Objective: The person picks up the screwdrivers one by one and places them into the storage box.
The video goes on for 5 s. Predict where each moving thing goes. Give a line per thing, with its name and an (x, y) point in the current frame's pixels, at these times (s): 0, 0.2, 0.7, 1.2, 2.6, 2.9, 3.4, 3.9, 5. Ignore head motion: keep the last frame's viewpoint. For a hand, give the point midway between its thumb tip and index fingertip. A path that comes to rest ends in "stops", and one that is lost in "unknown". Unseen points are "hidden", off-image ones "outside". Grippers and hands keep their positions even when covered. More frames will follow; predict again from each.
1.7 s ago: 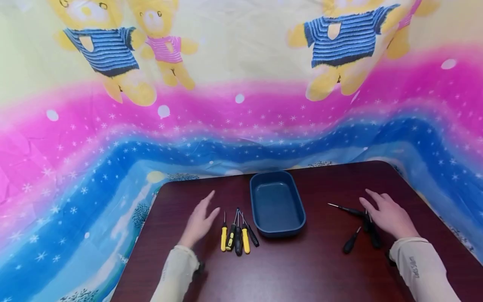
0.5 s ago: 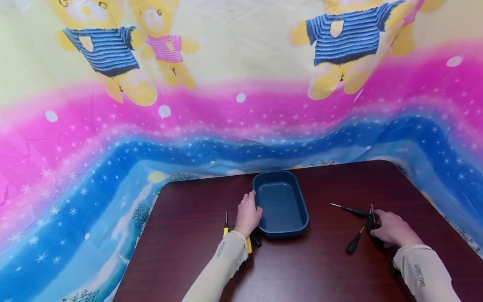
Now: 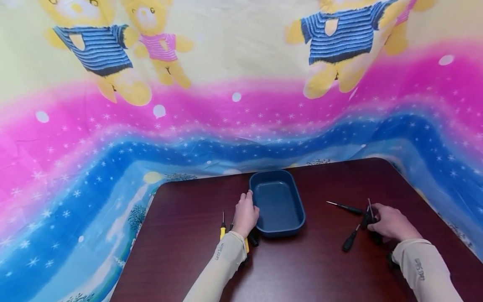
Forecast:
long screwdriver with dark green-black handle: (374, 222) (372, 215) (351, 203) (327, 194) (267, 189) (264, 190) (261, 193) (260, 200) (259, 203)
right hand: (373, 217) (373, 211) (352, 198) (328, 188) (267, 182) (265, 183) (262, 188) (261, 193) (261, 197)

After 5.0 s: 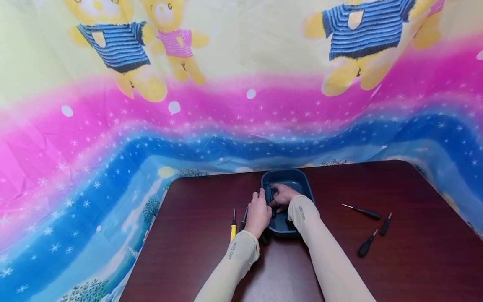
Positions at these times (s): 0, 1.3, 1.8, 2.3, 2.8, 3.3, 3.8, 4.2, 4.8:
small black screwdriver: (386, 225) (386, 225) (386, 225) (386, 225) (388, 223) (388, 223) (397, 223) (399, 222) (395, 218)
right hand: (273, 196) (310, 182) (382, 206) (387, 217) (388, 219) (392, 218) (395, 221) (399, 221) (398, 217)

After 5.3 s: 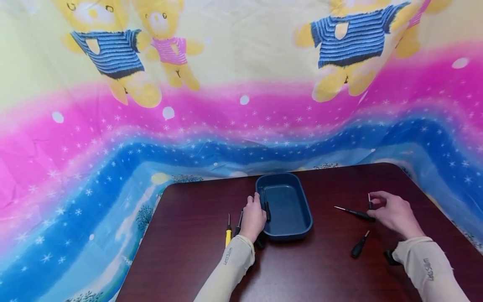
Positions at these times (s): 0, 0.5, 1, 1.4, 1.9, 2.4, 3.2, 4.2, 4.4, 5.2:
small black screwdriver: (371, 206) (351, 200) (330, 194) (315, 190) (297, 188) (286, 194) (278, 211) (275, 220) stops
right hand: (373, 204) (352, 197) (331, 190) (316, 185) (298, 184) (287, 189) (278, 206) (276, 219) (276, 221) (275, 224)

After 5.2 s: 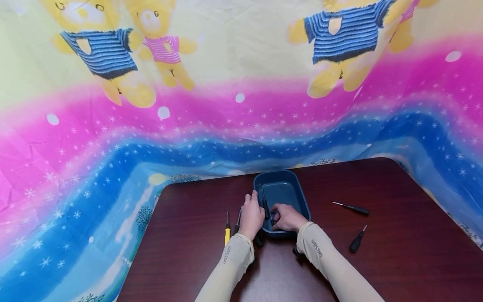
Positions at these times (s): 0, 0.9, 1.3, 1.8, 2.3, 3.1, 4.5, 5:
slim black screwdriver: (351, 207) (351, 207) (351, 207) (351, 207) (354, 208) (354, 208) (348, 196) (340, 188)
right hand: (273, 221) (289, 200) (314, 191) (339, 195) (351, 202) (360, 210) (350, 197) (342, 189)

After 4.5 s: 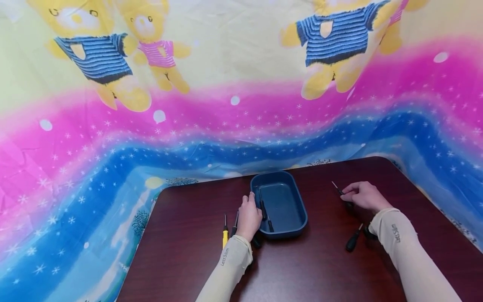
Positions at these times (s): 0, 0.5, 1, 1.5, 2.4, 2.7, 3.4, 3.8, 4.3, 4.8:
slim black screwdriver: (343, 195) (334, 187) (325, 184) (314, 181) (290, 180) (284, 182) (273, 185) (271, 189) (268, 194) (267, 198)
right hand: (345, 196) (337, 188) (328, 184) (316, 179) (292, 178) (287, 180) (275, 183) (272, 186) (270, 194) (269, 197)

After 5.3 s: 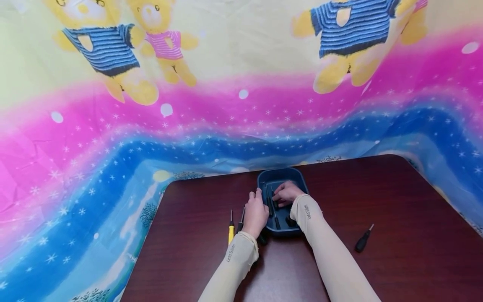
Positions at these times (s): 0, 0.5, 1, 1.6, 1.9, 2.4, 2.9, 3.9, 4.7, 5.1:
black screwdriver with thick rounded handle: (364, 240) (364, 240) (364, 240) (364, 240) (364, 240) (364, 240) (364, 240) (366, 240) (355, 226) (345, 212)
right hand: (275, 197) (275, 199) (275, 199) (276, 191) (281, 182) (313, 184) (356, 211) (364, 234) (355, 217) (344, 206)

